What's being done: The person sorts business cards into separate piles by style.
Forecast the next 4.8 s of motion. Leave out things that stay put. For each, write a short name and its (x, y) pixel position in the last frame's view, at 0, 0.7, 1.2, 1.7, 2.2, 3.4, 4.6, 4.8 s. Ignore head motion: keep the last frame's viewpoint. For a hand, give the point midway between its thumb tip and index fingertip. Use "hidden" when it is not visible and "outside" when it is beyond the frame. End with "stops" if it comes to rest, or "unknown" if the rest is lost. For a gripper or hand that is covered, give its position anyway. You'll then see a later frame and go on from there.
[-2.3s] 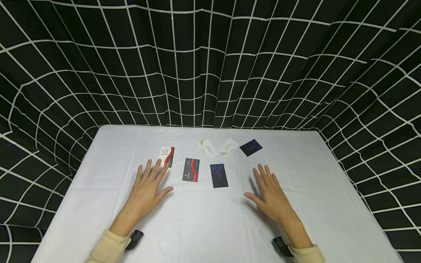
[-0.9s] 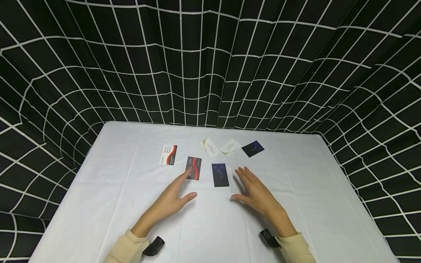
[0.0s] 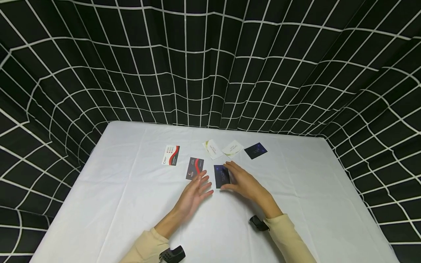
dark blue business card: (222, 177) (222, 177) (223, 176) (223, 176) (224, 177) (216, 177) (193, 195) (193, 195)
left hand: (208, 174) (210, 175) (215, 178) (216, 178) (216, 179) (211, 180) (188, 187) (188, 187)
right hand: (227, 176) (226, 173) (225, 174) (225, 173) (226, 169) (228, 169) (210, 196) (209, 195)

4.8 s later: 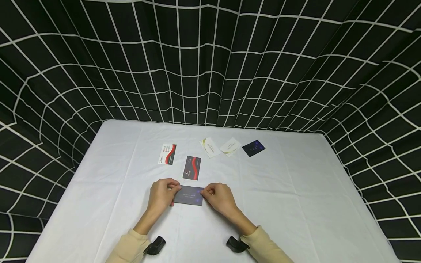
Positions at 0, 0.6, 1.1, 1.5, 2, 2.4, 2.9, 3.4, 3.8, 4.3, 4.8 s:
left hand: (184, 186) (183, 188) (182, 188) (182, 187) (182, 187) (183, 187) (189, 182) (209, 170) (220, 165) (227, 162) (238, 159)
right hand: (206, 194) (206, 194) (206, 194) (206, 194) (206, 194) (207, 194) (230, 180) (235, 172) (241, 167) (246, 165) (252, 155)

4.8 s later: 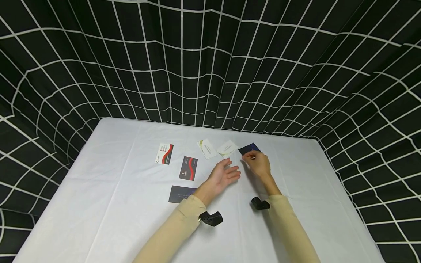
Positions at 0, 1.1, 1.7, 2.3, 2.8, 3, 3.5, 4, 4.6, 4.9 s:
dark blue business card: (249, 149) (249, 151) (249, 151) (251, 152) (252, 156) (252, 157) (251, 158) (245, 159) (232, 164) (226, 166)
left hand: (235, 161) (242, 152) (243, 149) (243, 151) (242, 153) (243, 153) (244, 155) (242, 157) (228, 158) (221, 162)
right hand: (249, 157) (257, 151) (259, 151) (263, 152) (265, 156) (265, 157) (264, 158) (258, 159) (246, 166) (242, 165)

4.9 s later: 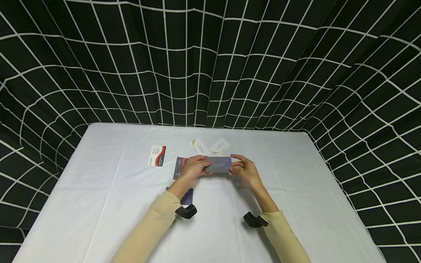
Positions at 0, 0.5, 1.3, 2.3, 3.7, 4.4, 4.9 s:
dark blue business card: (218, 164) (205, 175) (182, 191) (178, 195) stops
left hand: (214, 160) (201, 170) (176, 187) (171, 193) (170, 192) (170, 168) (172, 171)
right hand: (234, 163) (222, 172) (200, 187) (195, 189) (195, 189) (191, 172) (186, 166)

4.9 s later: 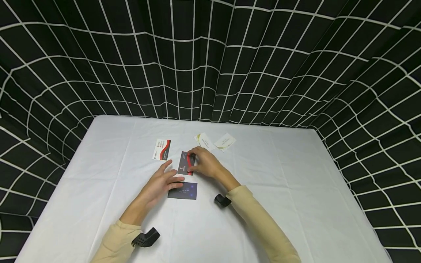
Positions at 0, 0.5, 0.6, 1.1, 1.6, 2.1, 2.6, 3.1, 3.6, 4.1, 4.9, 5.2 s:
gray business card with red wave: (186, 163) (187, 163) (186, 163) (186, 163) (187, 162) (189, 162) (191, 161) (191, 159) (193, 166) (200, 168) (207, 174) (210, 177)
left hand: (177, 166) (179, 166) (178, 166) (175, 165) (181, 167) (185, 170) (187, 167) (188, 160) (191, 162) (198, 163) (205, 168) (208, 171)
right hand: (191, 162) (191, 161) (190, 161) (190, 159) (191, 159) (194, 159) (199, 157) (202, 158) (207, 162) (215, 163) (221, 169) (224, 172)

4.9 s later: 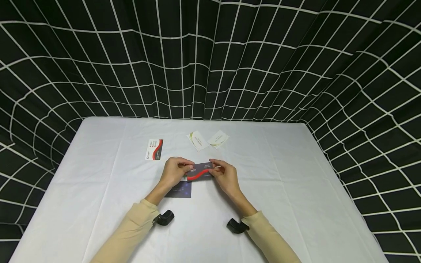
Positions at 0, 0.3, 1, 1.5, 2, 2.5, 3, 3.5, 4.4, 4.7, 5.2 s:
gray business card with red wave: (200, 172) (203, 175) (206, 183) (208, 187) (208, 189) stops
left hand: (198, 166) (201, 169) (208, 175) (212, 179) (212, 181) stops
right hand: (214, 166) (217, 169) (218, 177) (221, 182) stops

